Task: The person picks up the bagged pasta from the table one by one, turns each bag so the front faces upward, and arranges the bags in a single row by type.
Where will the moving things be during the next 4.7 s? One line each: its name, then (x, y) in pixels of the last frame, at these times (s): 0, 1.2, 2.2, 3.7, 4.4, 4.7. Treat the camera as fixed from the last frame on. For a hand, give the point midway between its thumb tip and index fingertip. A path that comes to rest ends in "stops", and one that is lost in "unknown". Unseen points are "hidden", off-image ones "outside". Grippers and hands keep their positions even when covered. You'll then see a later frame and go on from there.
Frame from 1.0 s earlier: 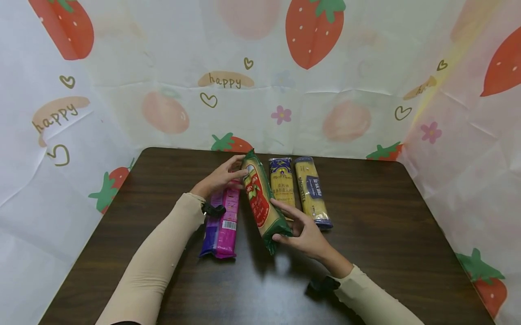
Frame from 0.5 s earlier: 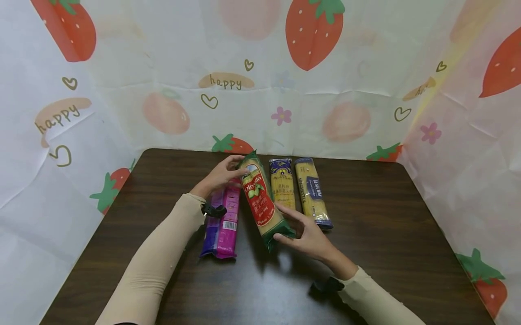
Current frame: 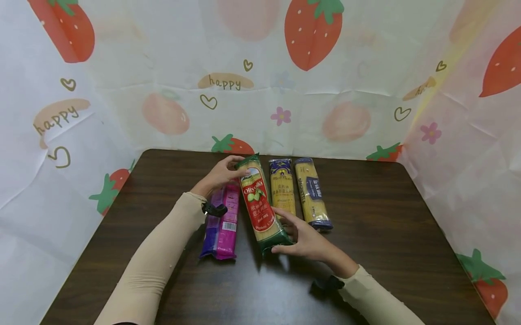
green and red spaghetti bag: (260, 204) (257, 194) (260, 195) (260, 203) stops
left hand: (245, 165) (250, 160) (251, 162) (234, 168) (225, 178) (225, 179)
right hand: (268, 222) (253, 213) (253, 212) (239, 224) (219, 237) (217, 237)

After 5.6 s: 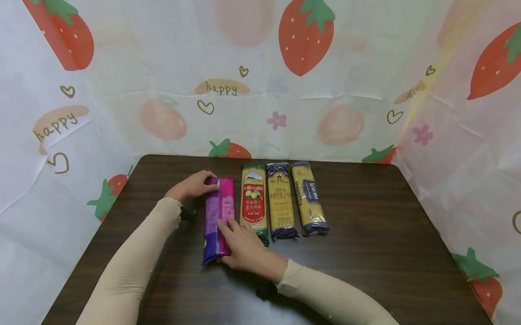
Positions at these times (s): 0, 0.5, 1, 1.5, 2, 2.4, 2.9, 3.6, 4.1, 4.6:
purple and pink spaghetti bag: (220, 218) (222, 213) (238, 207) (245, 206) (248, 201) (252, 196) stops
left hand: (218, 182) (219, 174) (224, 171) (230, 173) (232, 168) (234, 168) (233, 167) (230, 165) (231, 163) (232, 160)
right hand: (218, 234) (224, 230) (242, 226) (253, 221) (253, 218) (258, 209) (263, 203) (267, 204) (264, 209) (264, 209)

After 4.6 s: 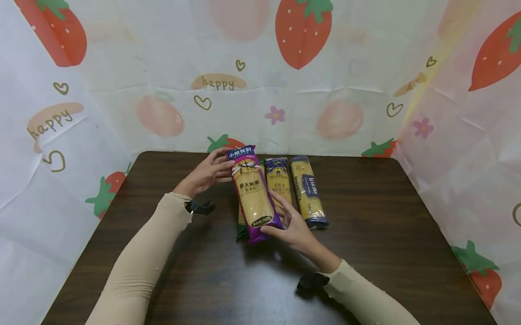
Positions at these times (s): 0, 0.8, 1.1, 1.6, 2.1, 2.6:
purple and pink spaghetti bag: (253, 193) (243, 193) (234, 193) (224, 193) (218, 195) (216, 196)
left hand: (230, 156) (233, 162) (228, 161) (221, 162) (218, 165) (218, 167)
right hand: (263, 205) (248, 206) (240, 207) (229, 205) (225, 207) (222, 208)

